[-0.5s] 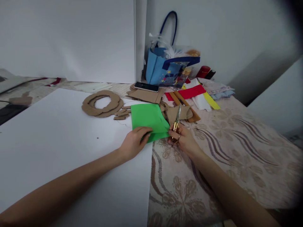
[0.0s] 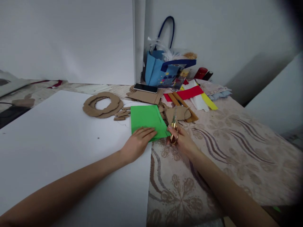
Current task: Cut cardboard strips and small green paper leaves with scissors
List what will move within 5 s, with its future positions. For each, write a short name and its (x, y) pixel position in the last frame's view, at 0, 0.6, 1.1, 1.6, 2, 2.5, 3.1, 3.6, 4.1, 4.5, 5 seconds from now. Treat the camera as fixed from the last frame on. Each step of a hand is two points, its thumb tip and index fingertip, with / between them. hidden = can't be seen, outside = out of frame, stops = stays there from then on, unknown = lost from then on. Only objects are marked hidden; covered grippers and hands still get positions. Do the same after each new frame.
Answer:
large green paper sheet: (149, 122) (149, 123) (148, 121) (149, 122) (147, 120) (146, 118) (140, 111) (140, 111) (141, 113) (142, 115) (142, 116)
gold-handled scissors: (174, 126) (180, 123) (175, 123) (176, 123) (175, 123) (174, 123) (165, 136) (158, 140) (156, 138) stops
left hand: (148, 139)/(158, 133) (145, 136)/(154, 129) (156, 150)/(163, 142) (152, 135)/(156, 138) (149, 134)/(149, 136) (147, 131)/(149, 134) (141, 122)/(147, 125) (142, 121)/(150, 122) (145, 124)/(150, 126) (146, 125)/(150, 129) (147, 125)/(153, 129)
right hand: (166, 129)/(169, 132) (172, 124)/(174, 130) (164, 131)/(169, 130) (164, 132)/(168, 131) (165, 130)/(167, 131) (166, 129)/(167, 132) (165, 138)/(160, 147) (156, 142)/(155, 150) (155, 141)/(153, 150) stops

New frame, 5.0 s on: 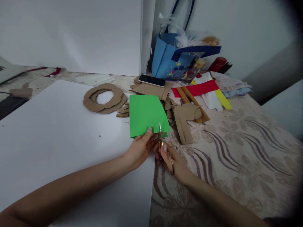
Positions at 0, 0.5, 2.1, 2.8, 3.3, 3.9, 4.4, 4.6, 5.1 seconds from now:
large green paper sheet: (148, 116) (147, 116) (142, 112) (146, 116) (145, 116) (145, 115) (145, 116) (145, 116) (143, 118)
gold-handled scissors: (161, 144) (161, 144) hidden (171, 142) (169, 139) (168, 137) (169, 140) (166, 138) (165, 137)
left hand: (153, 128)/(160, 133) (153, 128)/(159, 129) (147, 126)/(145, 123) (141, 133)/(146, 124) (140, 135)/(143, 121) (139, 134)/(142, 122) (139, 136)/(143, 123) stops

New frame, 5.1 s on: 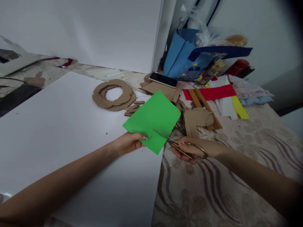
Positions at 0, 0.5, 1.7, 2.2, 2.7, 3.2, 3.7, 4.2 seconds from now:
large green paper sheet: (153, 120) (154, 120) (150, 122) (152, 129) (148, 134) (145, 139) (145, 136) (145, 135)
gold-handled scissors: (175, 144) (176, 145) (199, 159) (193, 121) (164, 134) (158, 141) (154, 139) (153, 138)
left hand: (148, 138)/(152, 126) (148, 140)/(152, 129) (149, 136)/(149, 125) (141, 150)/(155, 131) unknown
right hand: (176, 144)/(180, 159) (175, 145)/(179, 160) (197, 170)/(201, 174) (191, 131)/(194, 137) (161, 139)/(166, 146) (157, 141)/(165, 156) (152, 139)/(159, 153) (149, 140)/(159, 151)

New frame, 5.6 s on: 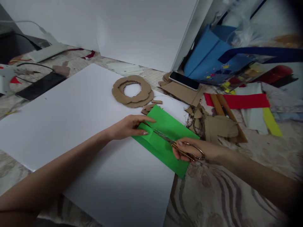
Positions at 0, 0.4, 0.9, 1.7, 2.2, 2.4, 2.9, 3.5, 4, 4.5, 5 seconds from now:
large green paper sheet: (164, 139) (165, 139) (177, 137) (181, 144) (183, 146) (174, 135) (172, 126) (172, 125) (176, 131) stops
gold-handled scissors: (174, 144) (181, 151) (223, 148) (224, 137) (235, 125) (248, 138) (202, 198) (196, 191) (195, 179) (197, 176) (198, 174)
left hand: (148, 134)/(156, 121) (149, 135)/(155, 127) (166, 140)/(164, 126) (181, 122)/(169, 111) (176, 140)/(165, 138) (165, 131)/(158, 133) (159, 126)/(155, 127) (157, 125)/(156, 125) (162, 131)/(159, 131) (164, 133)/(160, 133) (163, 133)/(160, 133)
right hand: (173, 142)/(178, 160) (181, 153)/(183, 166) (207, 150)/(210, 158) (210, 147)/(214, 144) (216, 127)/(218, 127) (244, 138)/(224, 141) (207, 213)/(186, 210) (199, 200)/(181, 201) (197, 183)/(182, 186) (202, 179)/(182, 182) (199, 176)/(183, 182)

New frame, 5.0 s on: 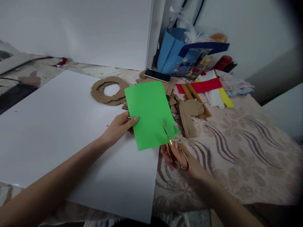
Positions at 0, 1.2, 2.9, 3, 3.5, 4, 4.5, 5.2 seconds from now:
large green paper sheet: (150, 115) (148, 113) (154, 87) (154, 85) (155, 53) (155, 68) (155, 81) (155, 81)
gold-handled scissors: (171, 143) (173, 153) (213, 122) (211, 122) (205, 123) (201, 122) (172, 116) (179, 121)
small green paper square: hidden (171, 130) (192, 122) (189, 122) (184, 125) (181, 125) (155, 120) (161, 127)
left hand: (140, 119)/(139, 120) (138, 117)/(137, 117) (154, 90)/(155, 86) (153, 91)/(155, 88) (154, 74)/(155, 74) unknown
right hand: (170, 142)/(162, 154) (175, 152)/(164, 162) (197, 125)/(200, 123) (193, 126)/(197, 124) (190, 127)/(191, 126) (186, 128)/(188, 126) (161, 122)/(163, 121) (166, 126)/(168, 123)

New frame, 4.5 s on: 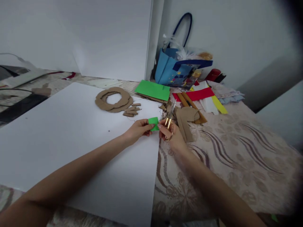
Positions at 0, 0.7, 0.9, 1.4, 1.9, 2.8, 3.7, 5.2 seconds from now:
gold-handled scissors: (169, 120) (175, 125) (180, 123) (196, 117) (202, 115) (189, 119) (184, 121) (177, 125)
small green paper square: (153, 124) (160, 131) (164, 129) (178, 119) (182, 118) (172, 123) (166, 130) (160, 128)
left hand: (157, 126)/(155, 127) (156, 135)/(156, 136) (129, 147)/(131, 137) (168, 131)/(162, 116) (154, 110)/(150, 103) (154, 111)/(158, 111) (167, 131)/(163, 133) (162, 127)/(158, 129)
right hand: (159, 126)/(161, 125) (164, 130)/(166, 127) (167, 128)/(169, 126) (182, 120)/(185, 118) (186, 118)/(189, 117) (176, 123)/(177, 121) (171, 125)/(173, 124) (166, 129)/(167, 127)

